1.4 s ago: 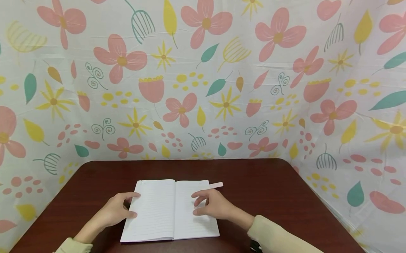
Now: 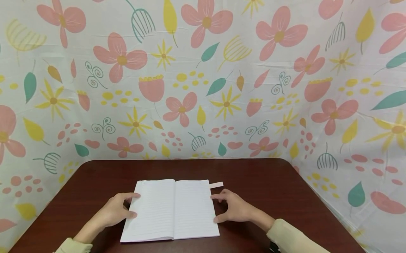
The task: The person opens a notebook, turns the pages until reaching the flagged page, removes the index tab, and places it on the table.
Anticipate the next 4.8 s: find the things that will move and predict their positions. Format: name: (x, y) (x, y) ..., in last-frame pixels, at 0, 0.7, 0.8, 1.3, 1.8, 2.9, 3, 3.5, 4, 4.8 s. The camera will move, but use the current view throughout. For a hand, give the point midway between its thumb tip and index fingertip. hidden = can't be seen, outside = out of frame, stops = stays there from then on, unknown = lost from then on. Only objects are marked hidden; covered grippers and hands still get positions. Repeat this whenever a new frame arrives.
right hand: (218, 208) (215, 208) (215, 208) (214, 209) (212, 206) (211, 198) (211, 197) (207, 190) (203, 190) (194, 191)

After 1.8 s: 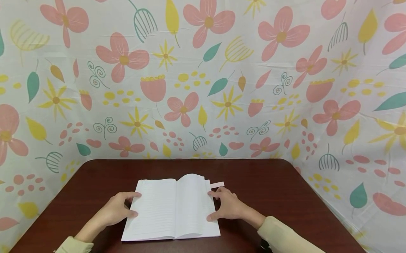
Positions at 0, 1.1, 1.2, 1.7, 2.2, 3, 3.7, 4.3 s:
right hand: (213, 206) (212, 199) (212, 197) (209, 190) (204, 190) (195, 191) (185, 194) (180, 195)

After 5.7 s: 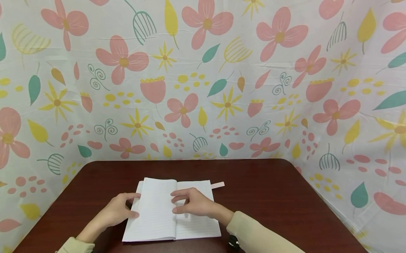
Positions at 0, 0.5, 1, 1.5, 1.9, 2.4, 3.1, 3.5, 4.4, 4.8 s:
right hand: (178, 203) (200, 205) (217, 208) (218, 210) (216, 211) (213, 208) (208, 206) (203, 204) (196, 197) (192, 193)

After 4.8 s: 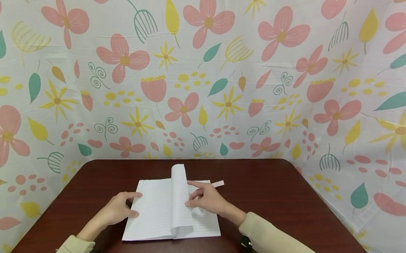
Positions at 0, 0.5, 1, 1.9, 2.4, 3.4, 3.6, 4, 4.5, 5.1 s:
left hand: (147, 205) (147, 205) (147, 205) (146, 205) (146, 203) (182, 204) (187, 205) (184, 208) stops
right hand: (192, 192) (184, 194) (179, 197) (176, 202) (176, 203) (202, 195) (211, 191) (220, 184) stops

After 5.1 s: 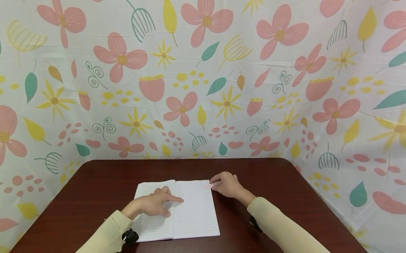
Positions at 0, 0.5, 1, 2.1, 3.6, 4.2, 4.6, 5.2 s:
pale pink index tab: (213, 183) (213, 184) (213, 184) (238, 190) stops
right hand: (217, 185) (217, 184) (218, 185) (243, 188) (238, 189) (237, 190) (239, 190) (241, 193)

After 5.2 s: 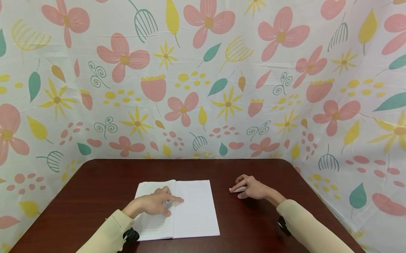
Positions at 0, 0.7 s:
right hand: (241, 193) (249, 187)

